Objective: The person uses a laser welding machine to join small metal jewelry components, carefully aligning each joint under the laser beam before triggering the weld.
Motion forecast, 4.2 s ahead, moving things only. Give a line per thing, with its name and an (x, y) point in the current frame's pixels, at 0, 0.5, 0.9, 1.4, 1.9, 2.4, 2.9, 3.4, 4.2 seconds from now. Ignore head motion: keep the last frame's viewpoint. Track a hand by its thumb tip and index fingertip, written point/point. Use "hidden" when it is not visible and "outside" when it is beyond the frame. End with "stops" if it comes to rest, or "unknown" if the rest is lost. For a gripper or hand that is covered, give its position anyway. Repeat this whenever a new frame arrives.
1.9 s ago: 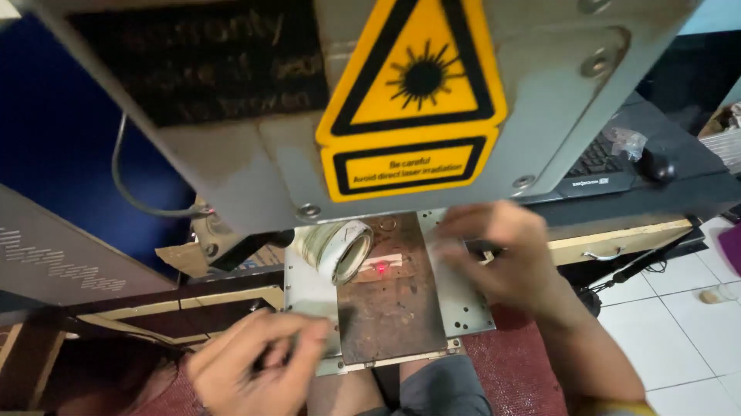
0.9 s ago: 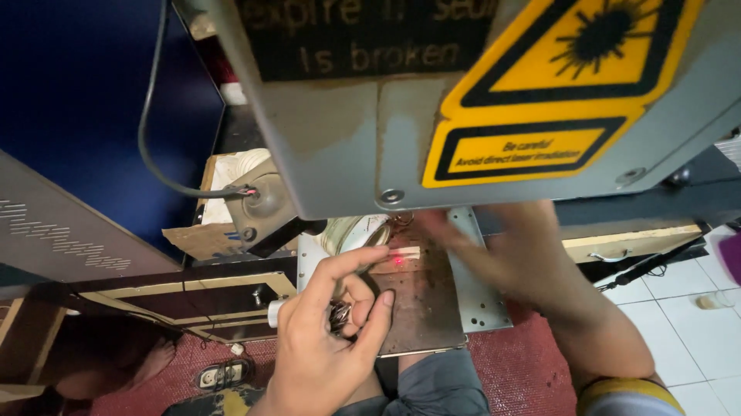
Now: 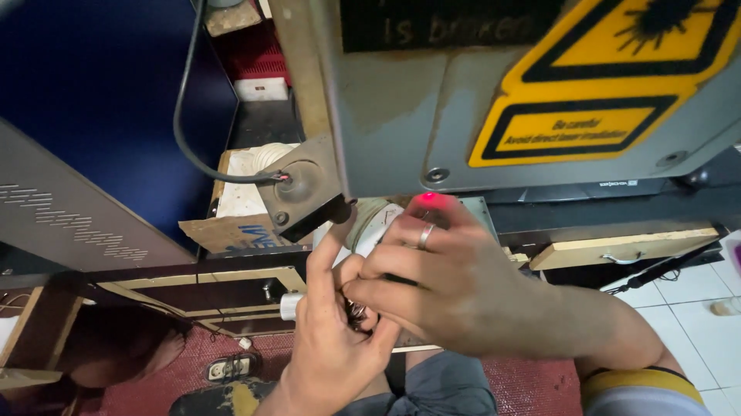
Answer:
bunch of small metal rings: (355, 312) (361, 322) (343, 314) (333, 315) (335, 312) (336, 309) (357, 317) hidden hidden
small metal ring: hidden hidden (383, 292) (403, 296) (416, 290) (412, 286) (423, 287) (418, 256) (415, 250)
left hand: (398, 300)/(343, 221) (398, 306)/(369, 221) (399, 295)/(406, 283) (402, 295)/(395, 294) (417, 299)/(409, 276) (408, 300)/(404, 298) (416, 293)/(418, 283) (401, 277)/(407, 252) (384, 239)/(388, 279)
right hand: (383, 282)/(361, 287) (371, 283)/(366, 296) (417, 303)/(413, 293) (442, 285)/(442, 275) (426, 295)/(430, 285) (451, 309)/(430, 299) (425, 294)/(431, 278) (436, 259)/(440, 255) (423, 249)/(433, 239)

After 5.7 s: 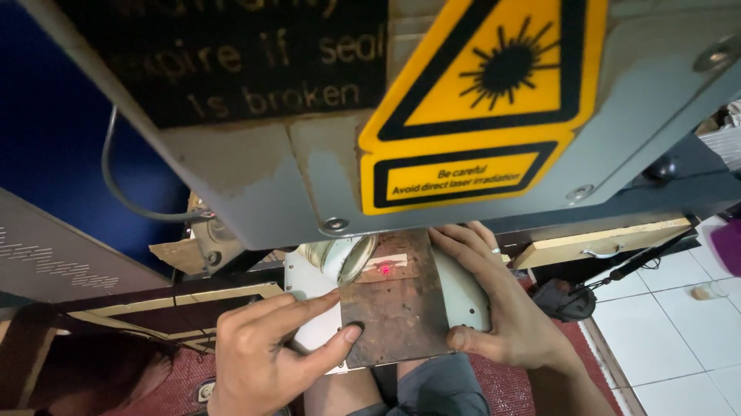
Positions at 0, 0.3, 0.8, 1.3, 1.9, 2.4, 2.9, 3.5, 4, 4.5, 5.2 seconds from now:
bunch of small metal rings: hidden hidden hidden hidden hidden hidden hidden hidden (309, 336) (325, 339) (319, 340)
left hand: (353, 321)/(336, 296) (348, 331)/(334, 293) (316, 342)/(332, 295) (308, 327)/(321, 311) (323, 306)/(293, 363) (319, 297)/(292, 359) (313, 296)/(289, 364) (310, 296)/(285, 364) (354, 302)/(351, 305) (368, 306)/(359, 287) (369, 328)/(359, 274)
right hand: (450, 337)/(430, 234) (458, 216)/(448, 205) (465, 225)/(498, 237) (463, 225)/(494, 223) (470, 223)/(503, 209) (472, 220)/(495, 221) (475, 223)/(496, 230) (486, 214)/(493, 209) (384, 273)/(399, 268) (439, 210)/(417, 194) (371, 330)/(354, 323)

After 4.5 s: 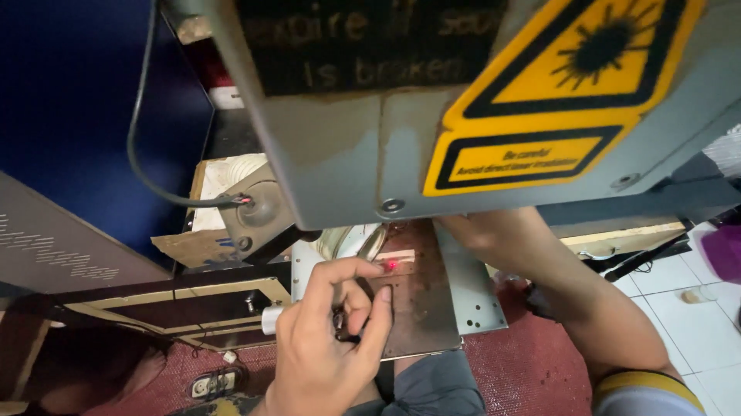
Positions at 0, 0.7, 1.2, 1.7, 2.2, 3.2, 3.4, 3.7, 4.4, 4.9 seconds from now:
small metal ring: hidden hidden (392, 294) (390, 291) (392, 265) (394, 261) stops
left hand: (383, 291)/(374, 272) (383, 313)/(375, 259) (394, 298)/(391, 293) (387, 295)/(389, 286) (368, 273)/(366, 271) (366, 251)/(369, 293) (358, 264)/(367, 292) (365, 313)/(335, 277) (367, 318)/(346, 277) (370, 325)/(345, 279)
right hand: (451, 200)/(429, 184) (390, 312)/(371, 307) (406, 295)/(396, 287) (398, 296)/(408, 288) (410, 262)/(411, 252) (406, 257)/(406, 246) (405, 256)/(403, 250) (453, 315)/(452, 218) (464, 332)/(445, 230) (466, 330)/(443, 230)

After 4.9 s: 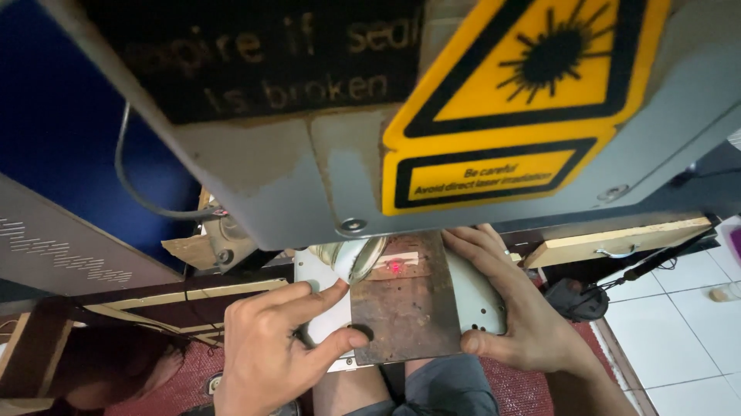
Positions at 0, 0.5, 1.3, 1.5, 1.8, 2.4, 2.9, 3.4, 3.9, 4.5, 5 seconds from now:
small metal ring: hidden hidden hidden hidden hidden hidden hidden hidden (339, 326) (381, 302) (399, 294)
left hand: (368, 335)/(344, 287) (362, 332)/(340, 281) (321, 296)/(322, 274) (317, 294)/(308, 274) (311, 293)/(315, 284) (375, 289)/(391, 258) (381, 303)/(386, 261) (360, 323)/(355, 241) (366, 311)/(369, 263) (376, 306)/(373, 299) (391, 297)/(390, 292)
right hand: (465, 342)/(444, 236) (494, 340)/(467, 230) (479, 224)/(496, 193) (482, 222)/(496, 192) (514, 205)/(513, 201) (396, 273)/(404, 264) (416, 223)/(418, 193) (334, 333)/(336, 331) (353, 314)/(352, 311) (389, 300)/(397, 293) (405, 297)/(410, 295)

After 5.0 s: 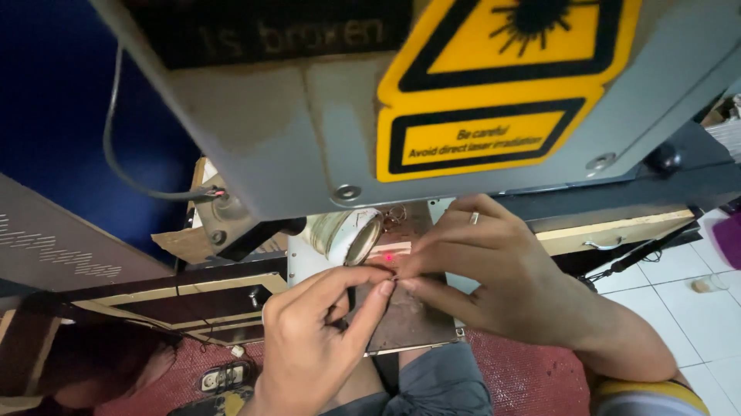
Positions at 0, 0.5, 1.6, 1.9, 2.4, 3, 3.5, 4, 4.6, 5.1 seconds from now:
small metal ring: (394, 277) (387, 254) stops
left hand: (385, 282)/(385, 277) (378, 255)/(373, 254) (375, 328)/(341, 272) (358, 315)/(338, 274) (374, 336)/(338, 273) (376, 336)/(339, 274) (332, 311)/(337, 279) (317, 310)/(338, 280) (304, 307)/(323, 288) (312, 294)/(317, 292)
right hand: (400, 281)/(405, 279) (401, 249)/(404, 248) (458, 331)/(438, 226) (455, 332)/(436, 227) (458, 330)/(435, 227) (458, 326)/(436, 226) (466, 206)/(495, 158) (468, 213)/(497, 164) (467, 217)/(490, 169) (492, 189)/(493, 176)

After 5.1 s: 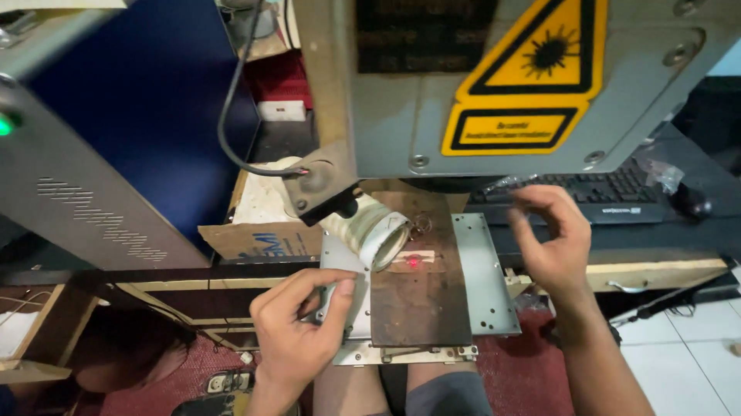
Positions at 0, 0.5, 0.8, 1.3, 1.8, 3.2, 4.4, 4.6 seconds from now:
small metal ring: (413, 262) (411, 258) (415, 226) hidden hidden hidden hidden hidden
small metal ring: hidden hidden hidden hidden hidden (409, 281) (402, 262) (410, 259)
left hand: (346, 281)/(349, 282) (412, 291)/(409, 283) (406, 296)/(403, 291) (408, 306)/(397, 261) (412, 309)/(412, 257) (402, 289)/(402, 285) (392, 270)/(385, 265) (387, 259)/(402, 257)
right hand: (514, 210)/(515, 199) (415, 257)/(426, 250) (422, 223)/(421, 229) (409, 295)/(395, 295) (424, 300)/(401, 290) (418, 280)/(420, 275) (417, 258)/(433, 257) (422, 255)/(427, 253)

